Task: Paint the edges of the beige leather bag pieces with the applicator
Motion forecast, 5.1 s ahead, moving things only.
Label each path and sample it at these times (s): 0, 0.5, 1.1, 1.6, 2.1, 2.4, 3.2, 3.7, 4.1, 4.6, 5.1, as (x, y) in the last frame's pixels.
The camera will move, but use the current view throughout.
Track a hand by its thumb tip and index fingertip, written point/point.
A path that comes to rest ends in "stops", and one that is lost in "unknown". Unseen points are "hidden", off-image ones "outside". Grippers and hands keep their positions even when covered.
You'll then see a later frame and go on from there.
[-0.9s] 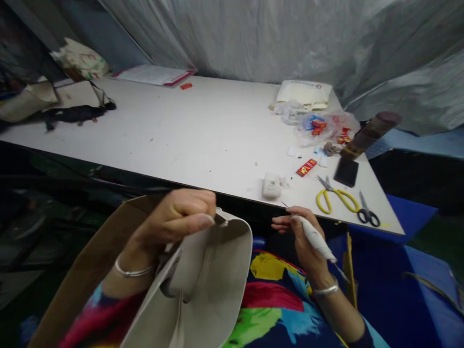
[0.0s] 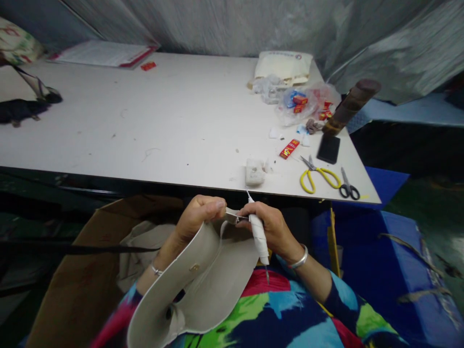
white wrapped applicator tool: (259, 237) (269, 230) (264, 228) (292, 203) (278, 178) (273, 176) (281, 192) (276, 193) stops
beige leather bag piece: (197, 282) (208, 276) (228, 246) (234, 234) (239, 225) (243, 217) (240, 216) stops
small white squeeze bottle: (268, 166) (268, 166) (268, 166) (268, 166) (268, 166) (267, 168) (269, 182) (265, 183) stops
left hand: (225, 203)/(211, 223) (234, 219)/(238, 201) (241, 215)/(246, 212) (238, 205)/(236, 213) (242, 202)/(239, 210) (244, 198)/(240, 207) (244, 198)/(240, 206) stops
right hand: (238, 223)/(239, 218) (239, 216)/(248, 210) (240, 213)/(246, 209) (279, 187)/(274, 185) (271, 171)/(273, 161) (266, 170)/(268, 160) (267, 183)/(269, 175) (265, 183)/(265, 179) stops

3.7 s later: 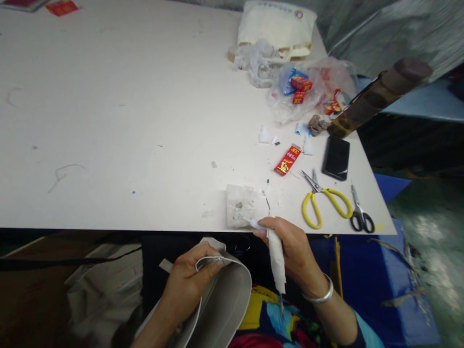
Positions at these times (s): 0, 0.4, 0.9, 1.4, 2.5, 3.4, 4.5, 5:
white wrapped applicator tool: (276, 260) (276, 260) (274, 259) (272, 261) (269, 224) (303, 255) (290, 253) (281, 259)
beige leather bag piece: (218, 300) (217, 298) (216, 297) (215, 297) (216, 299) (214, 309) outside outside
small white squeeze bottle: (257, 224) (257, 224) (257, 223) (255, 223) (254, 196) (258, 202) stops
left hand: (223, 258)/(219, 270) (222, 257)/(218, 270) (220, 258)/(217, 270) (219, 257)/(216, 269) (219, 259)/(217, 270) (222, 263)/(222, 268) (234, 274)/(235, 272) (234, 275)/(237, 278)
right hand: (258, 235)/(257, 228) (259, 234)/(257, 229) (259, 233)/(257, 229) (260, 232)/(256, 229) (260, 206)/(256, 197) (263, 231)/(264, 231) (251, 257)/(253, 258) (245, 265)/(247, 266)

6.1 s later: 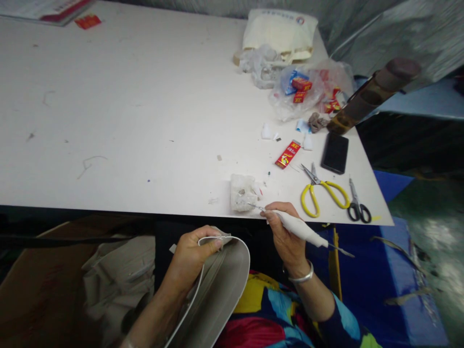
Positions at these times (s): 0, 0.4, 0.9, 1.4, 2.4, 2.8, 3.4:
white wrapped applicator tool: (300, 228) (292, 223) (297, 226) (272, 229) (271, 281) (272, 294) (263, 274)
beige leather bag piece: (212, 288) (211, 290) (208, 303) (205, 309) (200, 315) (201, 323) (203, 323)
left hand: (225, 240)/(222, 243) (223, 240)/(219, 244) (226, 242)/(224, 244) (229, 247)/(228, 247) (227, 247)/(224, 248) (228, 248)/(224, 249) (229, 250)/(231, 249)
right hand: (266, 211)/(266, 212) (261, 209)/(261, 211) (261, 211)/(261, 211) (240, 232)/(243, 236) (236, 267)/(234, 267) (241, 276)/(239, 276) (238, 259)/(237, 247)

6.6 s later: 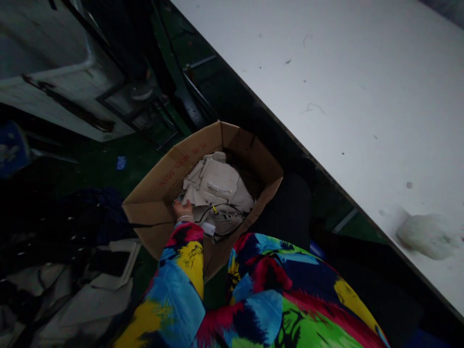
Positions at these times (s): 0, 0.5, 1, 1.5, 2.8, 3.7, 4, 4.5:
beige leather bag piece: (215, 182) (213, 184) (319, 203) (402, 342) (356, 292) (339, 259) stops

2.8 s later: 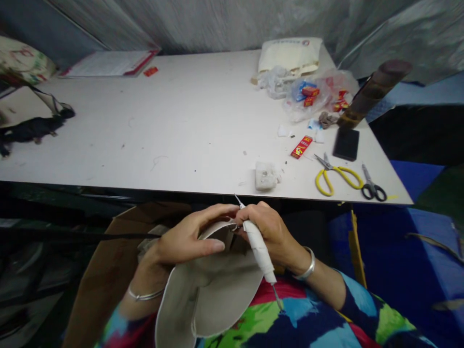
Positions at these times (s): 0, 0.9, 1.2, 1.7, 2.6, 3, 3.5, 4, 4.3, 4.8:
white wrapped applicator tool: (259, 250) (307, 201) (309, 189) (303, 188) (290, 195) (283, 190) (297, 201) (307, 188) (301, 188) (305, 186)
beige leather bag piece: (209, 285) (229, 251) (235, 252) (235, 250) (234, 259) (236, 260) (233, 254) (214, 243) (225, 247) (228, 253)
left hand: (224, 244)/(237, 210) (245, 207)/(241, 211) (250, 209)/(250, 211) (253, 205)/(251, 206) (254, 208)/(254, 208) (255, 211)/(256, 213) (252, 205)/(248, 208) (233, 186)/(226, 189) (244, 191)/(238, 194) (248, 199)/(242, 201)
right hand: (239, 227)/(238, 229) (283, 185)/(280, 183) (282, 180)/(284, 182) (278, 181)/(279, 181) (265, 195)/(266, 199) (261, 193)/(264, 200) (273, 194)/(270, 199) (283, 178)/(282, 182) (278, 179)/(278, 182) (278, 182)/(276, 187)

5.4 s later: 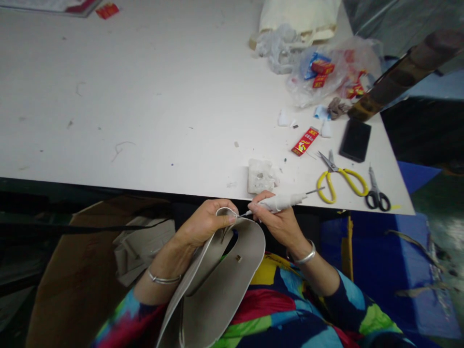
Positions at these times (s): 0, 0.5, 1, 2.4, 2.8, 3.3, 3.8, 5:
white wrapped applicator tool: (279, 202) (273, 256) (269, 248) (224, 261) (225, 269) (240, 285) (216, 305) (319, 216)
beige leather bag piece: (216, 278) (213, 284) (211, 293) (177, 239) (176, 243) (167, 263) outside (218, 278)
left hand: (242, 220)/(236, 217) (234, 217)/(228, 215) (232, 222)/(228, 223) (118, 235)/(114, 232) (125, 239)/(123, 236) (111, 279)/(110, 275) (144, 286)/(167, 245) (238, 226)/(234, 229)
right hand: (248, 204)/(251, 209) (238, 239)/(240, 236) (241, 236)/(235, 225) (213, 249)/(214, 247) (216, 257)/(211, 259) (219, 263)/(215, 269) (194, 302)/(191, 303) (292, 199)/(287, 193)

